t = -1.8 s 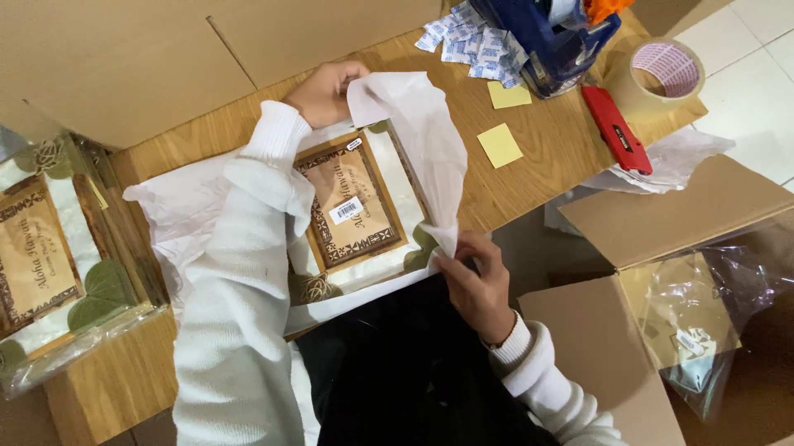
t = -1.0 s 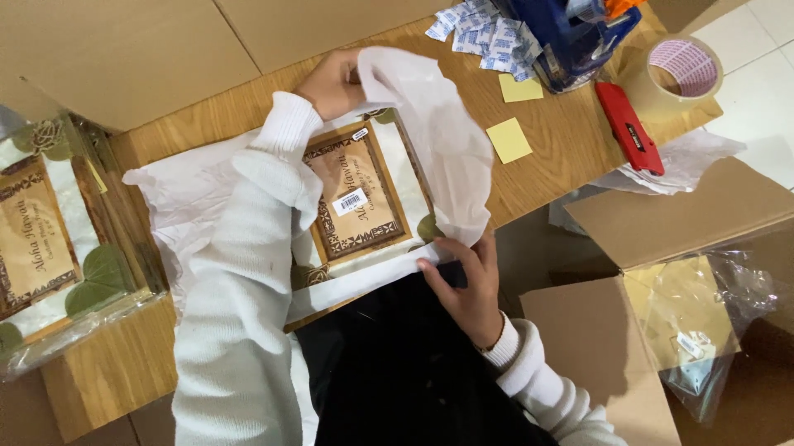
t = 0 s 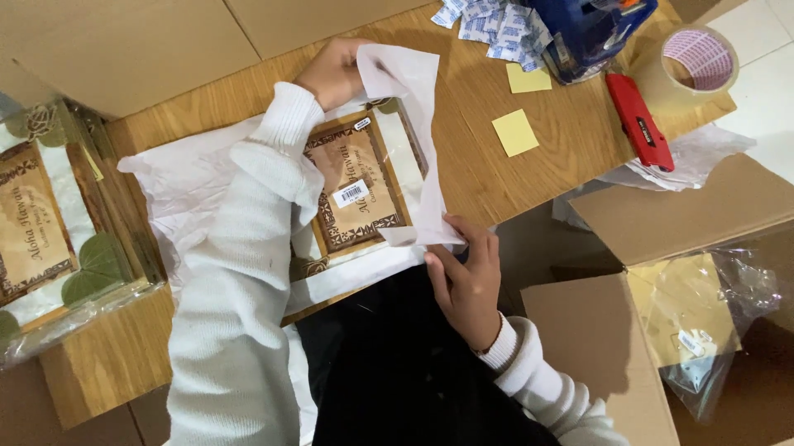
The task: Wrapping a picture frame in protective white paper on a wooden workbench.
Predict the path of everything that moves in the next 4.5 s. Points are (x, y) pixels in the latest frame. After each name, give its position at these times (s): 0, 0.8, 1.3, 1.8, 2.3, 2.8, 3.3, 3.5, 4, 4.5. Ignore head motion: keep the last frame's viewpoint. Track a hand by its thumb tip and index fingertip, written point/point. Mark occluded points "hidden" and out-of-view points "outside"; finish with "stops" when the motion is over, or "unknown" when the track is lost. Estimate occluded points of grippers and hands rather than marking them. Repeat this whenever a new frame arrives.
white wrapping paper sheet: (320, 195) (346, 188) (339, 190) (338, 191) (339, 190) (339, 191) (338, 190) (340, 190) (337, 194) (327, 193)
left hand: (390, 74)/(401, 66) (361, 97)/(358, 67) (326, 93)/(317, 91) (320, 85)/(309, 111) (326, 96)/(302, 104) (317, 100)/(324, 103) (335, 104)/(325, 110) (335, 106)/(326, 109) (339, 119)/(322, 109) (331, 120)/(339, 79)
right hand: (429, 252)/(430, 248) (428, 259)/(436, 255) (423, 255)/(433, 248) (429, 253)/(428, 261) (433, 256)/(424, 260) (420, 268)/(414, 269) (415, 284)/(407, 273) (420, 284)/(400, 273) (407, 271)/(368, 272) (385, 280)/(344, 312)

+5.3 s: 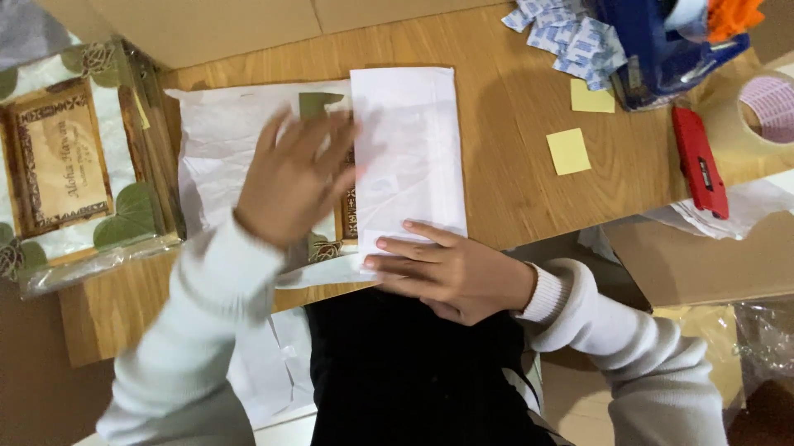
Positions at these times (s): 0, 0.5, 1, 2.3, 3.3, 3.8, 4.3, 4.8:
wooden picture frame with leaf decorations: (383, 171) (383, 171) (388, 181) (388, 254) (389, 247) (390, 245) stops
white wrapping paper sheet: (362, 176) (323, 183) (329, 188) (382, 249) stops
left hand: (362, 166)/(359, 128) (398, 301)/(399, 277) (380, 310)/(389, 289) (303, 268)/(285, 259) (294, 263)/(282, 252) (308, 278)/(294, 260) (362, 291)/(300, 249) (462, 299)/(462, 246)
right hand: (421, 296)/(373, 281) (417, 299)/(378, 258) (427, 97)/(423, 62) (471, 246)/(489, 229) (460, 217)/(477, 200) (462, 219)/(483, 213) (468, 235)/(473, 214) (512, 296)/(516, 274)

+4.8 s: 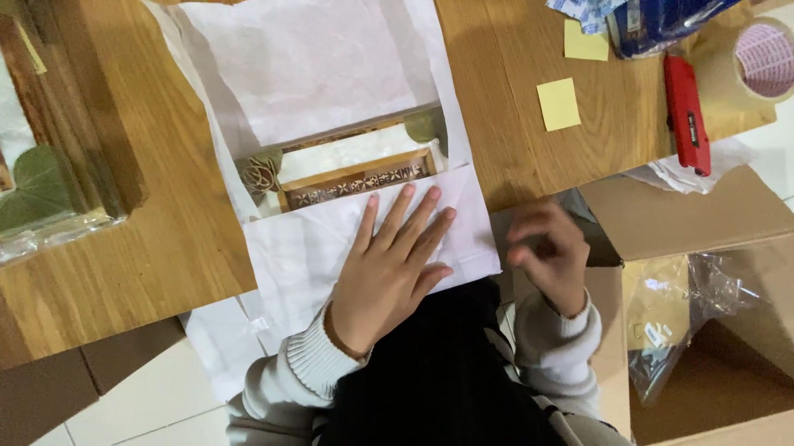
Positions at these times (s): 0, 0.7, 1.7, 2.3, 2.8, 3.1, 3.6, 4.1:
left hand: (454, 265)/(454, 208) (454, 267)/(456, 212) (453, 267)/(452, 213) (436, 286)/(432, 246) (287, 263)/(261, 247) (273, 255)/(257, 252) (258, 254)/(249, 257) (264, 247)/(238, 244)
right hand: (507, 259)/(509, 235) (494, 279)/(497, 268) (516, 265)/(501, 255) (478, 218)/(497, 186) (449, 197)/(464, 166) (449, 195)/(457, 179) (476, 178)/(480, 180) (469, 167)/(482, 164)

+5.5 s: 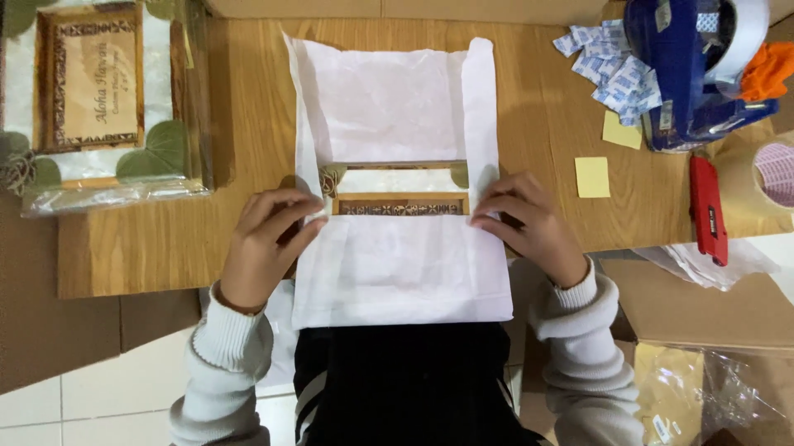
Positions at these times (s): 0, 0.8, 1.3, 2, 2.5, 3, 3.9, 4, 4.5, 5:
left hand: (318, 220)/(316, 205) (334, 230)/(304, 137) (332, 230)/(317, 160) (331, 229)/(321, 161) (327, 229)/(324, 157) (331, 233)/(315, 163) (327, 229)/(323, 158) (327, 230)/(323, 156) (327, 233)/(316, 166) (327, 228)/(319, 163)
right hand: (474, 217)/(477, 207) (468, 213)/(487, 145) (469, 215)/(479, 157) (470, 215)/(479, 158) (470, 216)/(478, 158) (470, 218)/(478, 156) (469, 217)/(476, 155) (469, 217)/(476, 155) (470, 218)/(483, 160) (469, 219)/(482, 160)

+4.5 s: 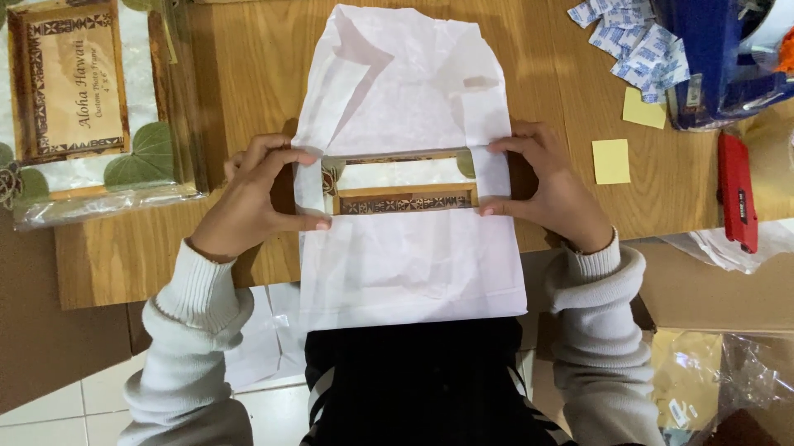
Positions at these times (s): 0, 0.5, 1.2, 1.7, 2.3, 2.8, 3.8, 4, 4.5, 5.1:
white wrapping paper sheet: (407, 219) (408, 219) (406, 217) (407, 216) (408, 216) (409, 218) (415, 236) stops
left hand: (328, 232)/(312, 162) (327, 226)/(315, 159) (329, 227)/(311, 160) (329, 229)/(317, 159) (329, 233)/(326, 141) (328, 229)/(299, 165) (320, 225)/(316, 172) (320, 226)/(318, 179) (314, 220)/(304, 174) (318, 219)/(325, 200)
right hand: (478, 211)/(491, 148) (477, 213)/(490, 149) (476, 213)/(491, 144) (477, 217)/(483, 145) (483, 219)/(477, 141) (482, 225)/(490, 148) (497, 196)/(512, 190) (498, 193)/(511, 192) (501, 180)/(507, 189) (496, 187)/(505, 191)

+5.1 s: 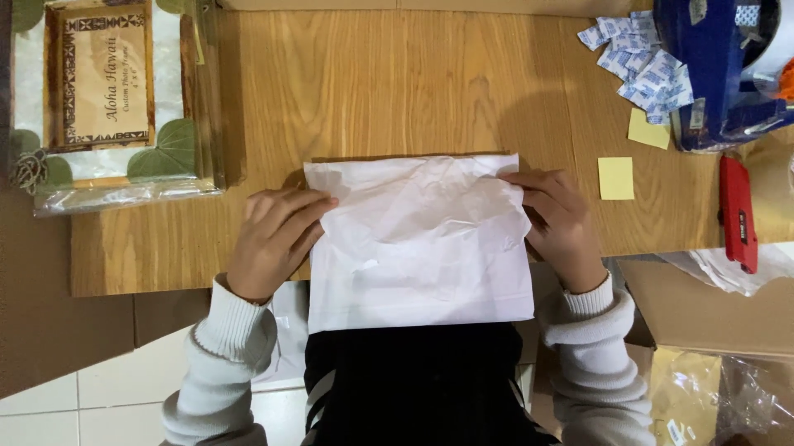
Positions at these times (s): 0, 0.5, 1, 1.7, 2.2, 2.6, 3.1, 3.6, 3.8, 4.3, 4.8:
left hand: (327, 220)/(336, 202) (329, 222)/(335, 210) (378, 262)/(321, 208) (336, 256)/(347, 225) (350, 285)/(333, 256) (342, 276)/(321, 252) (355, 292)/(337, 259) (355, 289)/(348, 256) (353, 288)/(346, 254) (354, 286)/(347, 256) (356, 285)/(345, 261)
right hand: (502, 197)/(510, 202) (501, 195)/(508, 199) (500, 196)/(507, 197) (500, 189)/(505, 197) (512, 190)/(511, 196) (511, 191)/(511, 198) (515, 192)/(518, 204) (516, 207)/(520, 220) (528, 202)/(521, 207) (509, 233)/(517, 218) (529, 223)/(504, 218)

